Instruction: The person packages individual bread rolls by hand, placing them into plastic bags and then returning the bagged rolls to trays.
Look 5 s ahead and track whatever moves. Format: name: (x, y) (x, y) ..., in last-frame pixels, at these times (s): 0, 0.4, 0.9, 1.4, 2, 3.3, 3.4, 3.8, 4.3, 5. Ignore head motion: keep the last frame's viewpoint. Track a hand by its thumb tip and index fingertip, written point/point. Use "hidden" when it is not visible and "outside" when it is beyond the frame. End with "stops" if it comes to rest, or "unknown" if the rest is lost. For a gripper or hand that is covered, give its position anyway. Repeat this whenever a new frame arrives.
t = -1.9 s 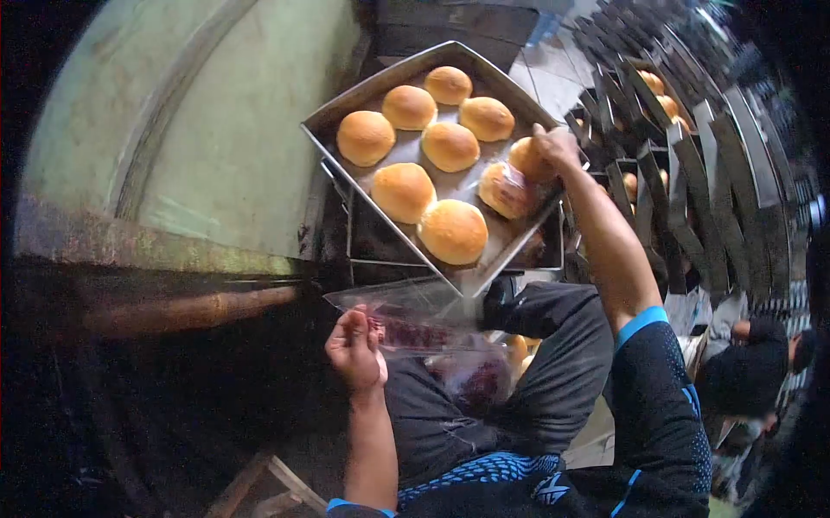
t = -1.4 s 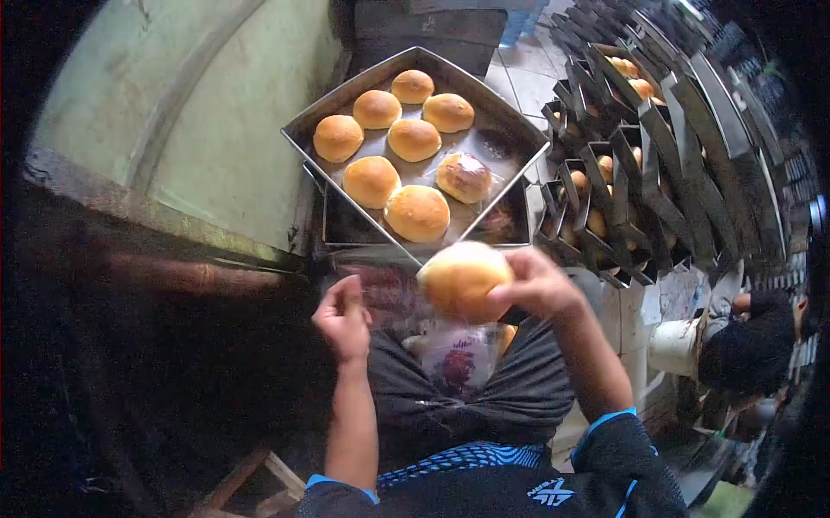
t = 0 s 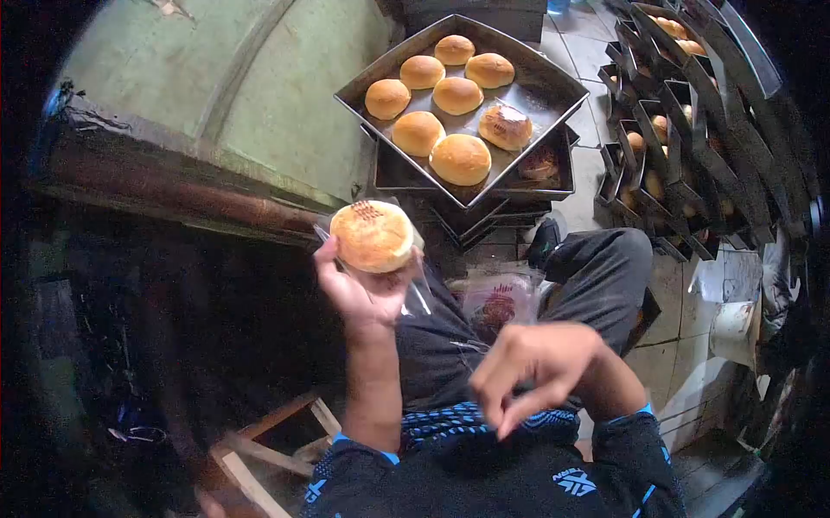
golden bread roll: (372, 236) (453, 291) (393, 260) (409, 289) (449, 209) (542, 93) stops
golden bread roll: (460, 159) (460, 159) (460, 159) (460, 159) (460, 159) (460, 159) (453, 158) (467, 168) (494, 265) (416, 278)
clear printed plastic bag: (376, 249) (450, 295) (404, 275) (415, 294) (453, 215) (542, 93) stops
clear printed plastic bag: hidden hidden hidden hidden hidden (416, 234) (424, 237) (422, 250) (433, 261) (359, 236)
left hand: (329, 238)/(368, 209) (415, 292)/(415, 265) (362, 279)/(357, 274) (371, 320)/(373, 323) (358, 249)/(362, 237) (372, 239)/(375, 237) (373, 239)/(375, 237) (368, 237)/(371, 236) (392, 247)/(396, 246) (326, 342)/(360, 239)
right hand: (513, 435)/(503, 426) (476, 261)/(474, 257) (420, 252)/(424, 245) (445, 283)/(453, 300) (447, 182)/(457, 164) (455, 172)/(458, 163) (447, 155)/(458, 144) (451, 133)/(462, 140) (507, 289)/(501, 246) (475, 353)/(449, 321)

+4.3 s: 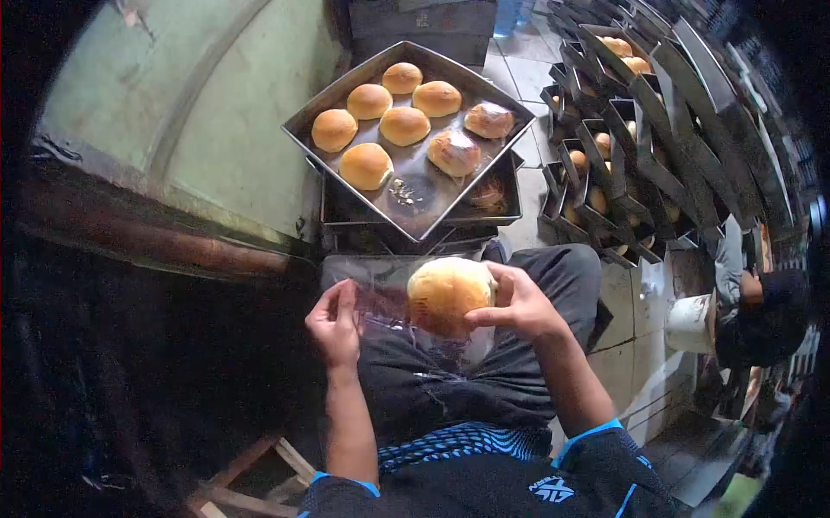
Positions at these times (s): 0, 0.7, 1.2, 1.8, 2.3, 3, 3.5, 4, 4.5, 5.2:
golden bread roll: (450, 297) (378, 320) (345, 276) (406, 310) (346, 296) (371, 328) (358, 292) (420, 191) stops
clear printed plastic bag: (386, 295) (316, 279) (346, 286) (405, 306) (347, 298) (370, 328) (358, 292) (420, 191) stops
clear printed plastic bag: hidden hidden hidden hidden hidden hidden hidden (450, 316) (436, 277) (344, 268)
left hand: (348, 287)/(351, 285) (304, 398)/(325, 290) (301, 291)/(339, 249) (362, 317)/(401, 298) (317, 312)/(310, 303) (332, 359)/(335, 361) (281, 296)/(288, 286) (444, 308)/(441, 300) (380, 266)/(387, 265) (303, 275)/(303, 273)
right hand: (468, 322)/(458, 280) (449, 389)/(424, 364) (437, 393)/(417, 377) (432, 321)/(433, 309) (386, 280)/(385, 275) (402, 318)/(409, 333) (358, 305)/(357, 255) (463, 292)/(462, 286) (488, 264)/(484, 255) (365, 177)/(359, 156)

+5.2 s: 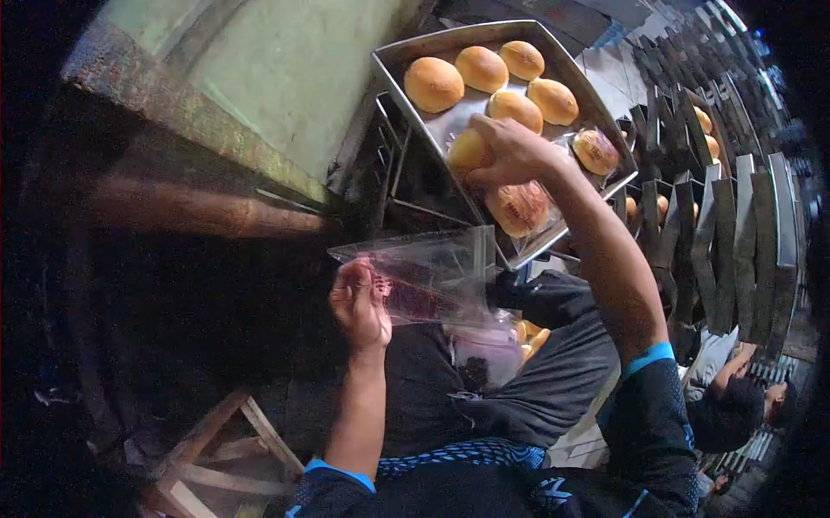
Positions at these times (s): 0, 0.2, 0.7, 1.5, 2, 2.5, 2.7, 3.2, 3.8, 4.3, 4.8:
golden bread roll: (472, 154) (533, 203) (522, 328) (427, 291) (479, 388) (422, 314) (410, 300) (397, 340) (478, 136) stops
clear printed plastic bag: (421, 276) (419, 262) (454, 274) (399, 292) (456, 366) (414, 307) (402, 295) (390, 337) (478, 136) stops
clear printed plastic bag: hidden hidden hidden hidden hidden hidden hidden hidden hidden (501, 361) (518, 361)
left hand: (361, 267)/(360, 263) (367, 266)/(371, 264) (519, 377)/(499, 303) (414, 336)/(454, 290) (461, 427)/(444, 410) (416, 333)/(405, 330) (367, 321)/(372, 323) (366, 347)/(369, 356) (485, 350)/(488, 334) (496, 345)/(484, 343) (516, 364)/(509, 352)
right hand: (473, 167)/(469, 136) (572, 214)/(547, 186) (533, 415)/(546, 398) (526, 429)/(531, 415) (564, 397)/(572, 386) (458, 315)/(465, 314) (479, 277)/(479, 297) (444, 374)/(445, 345) (528, 260)/(531, 259) (517, 355)/(516, 348) (545, 354)/(550, 349)

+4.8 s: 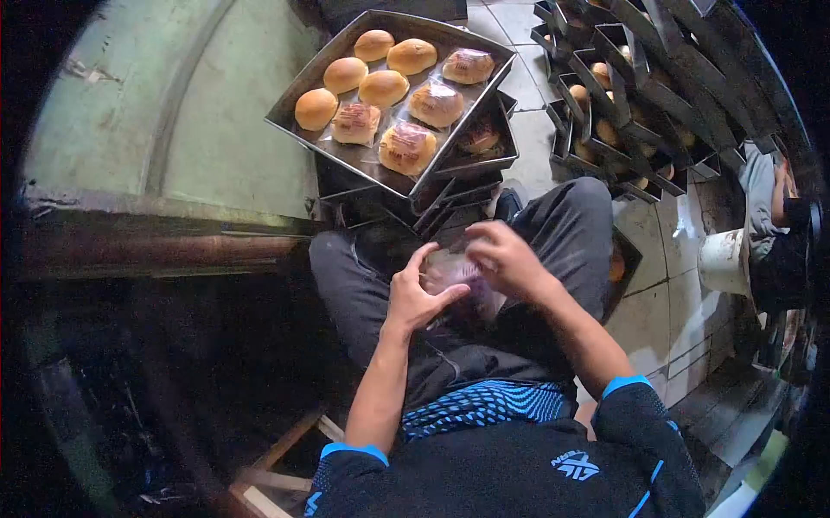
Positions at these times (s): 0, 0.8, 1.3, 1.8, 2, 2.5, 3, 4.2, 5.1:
golden bread roll: (411, 56) (422, 58) (432, 70) (415, 248) (377, 256) (310, 287) (316, 272) (365, 296) (382, 307)
clear printed plastic bag: (453, 271) (342, 227) (346, 213) (359, 254) (305, 213) (221, 265) (290, 272) (245, 248) (275, 238)
left hand: (456, 275)/(447, 268) (311, 227)/(316, 229) (313, 221)/(319, 219) (326, 247)/(330, 231) (291, 269)/(340, 211) (225, 339)/(254, 234) (257, 311)/(295, 228) (299, 333)/(297, 220) (341, 338)/(340, 224)
right hand: (477, 253)/(471, 244) (418, 33)/(432, 42) (455, 42)/(439, 51) (435, 265)/(426, 221) (412, 298)/(375, 285) (384, 349)/(335, 324) (404, 340)/(360, 320) (423, 274)/(422, 246) (425, 271)/(419, 251)

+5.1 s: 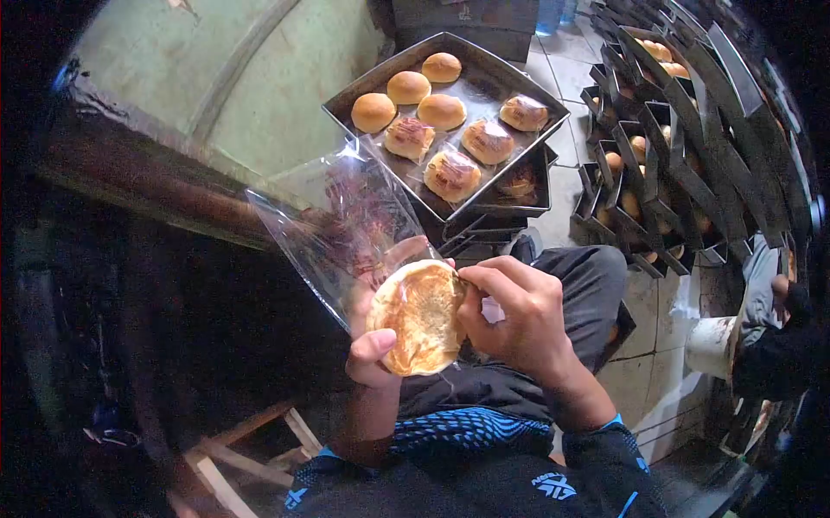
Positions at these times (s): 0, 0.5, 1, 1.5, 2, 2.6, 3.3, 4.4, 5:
golden bread roll: (418, 317) (383, 291) (423, 296) (421, 306) (375, 316) (378, 310) (357, 261) (384, 274) (379, 319)
clear printed plastic bag: (340, 227) (312, 236) (341, 214) (339, 226) (282, 272) (353, 301) (357, 274) (384, 274) (380, 320)
left hand: (386, 337)/(399, 231) (314, 303)/(346, 229) (336, 323)/(377, 250) (305, 356)/(369, 292) (262, 392)/(302, 299) (285, 431)/(312, 298) (318, 281)/(362, 253) (346, 280)/(343, 279) (331, 335)/(336, 340)
right hand: (467, 294)/(467, 275) (461, 324)/(451, 282) (436, 332)/(424, 299) (420, 395)/(387, 377) (392, 442)/(354, 427) (413, 435)/(369, 433) (471, 517)/(459, 510) (389, 253)/(398, 249) (426, 286)/(431, 297)

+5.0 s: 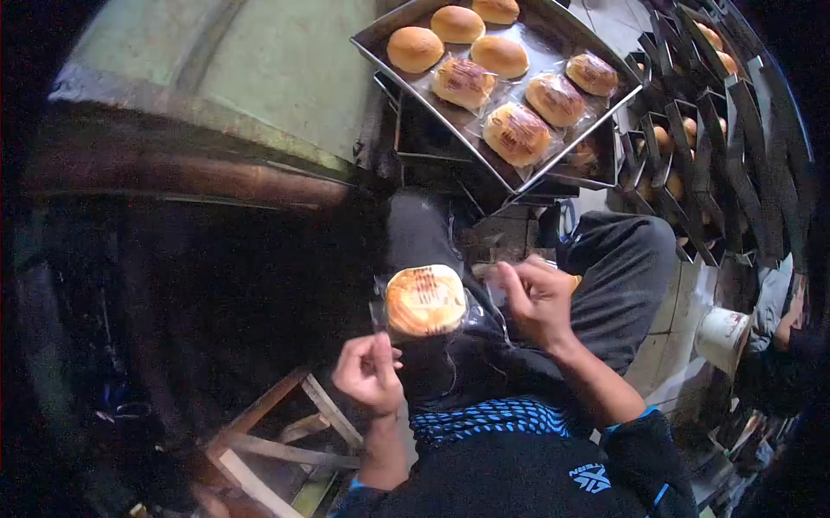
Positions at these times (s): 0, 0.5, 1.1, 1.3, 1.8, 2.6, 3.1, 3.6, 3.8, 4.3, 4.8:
golden bread roll: (425, 300) (525, 112) (547, 35) stops
golden bread roll: (499, 56) (499, 56) (499, 56) (499, 56) (499, 56) (527, 136) (485, 279) (496, 381) (500, 257) (449, 229) (504, 301)
clear printed plastic bag: (427, 302) (528, 110) (547, 35) stops
clear printed plastic bag: hidden hidden (520, 294) (534, 287) (443, 203) (429, 183) (398, 205) (441, 382) (493, 271) (451, 251) (510, 300)
left hand: (380, 335)/(384, 340) (436, 249)/(433, 233) (508, 285)/(508, 284) (539, 290)/(531, 273) (388, 209)/(384, 206) (384, 195)/(391, 192) (395, 316)/(432, 199) outside/(502, 321) (525, 326)/(472, 230) (390, 222)/(450, 188) (467, 306)/(460, 267)
right hand: (497, 276)/(500, 287) (539, 80)/(535, 87) (535, 292)/(529, 283) (564, 274)/(562, 265) (547, 141)/(542, 135) (571, 127)/(543, 117) (521, 370)/(512, 340) (532, 408)/(512, 423) (528, 369)/(512, 331) (520, 443)/(521, 427) (550, 282)/(552, 272)

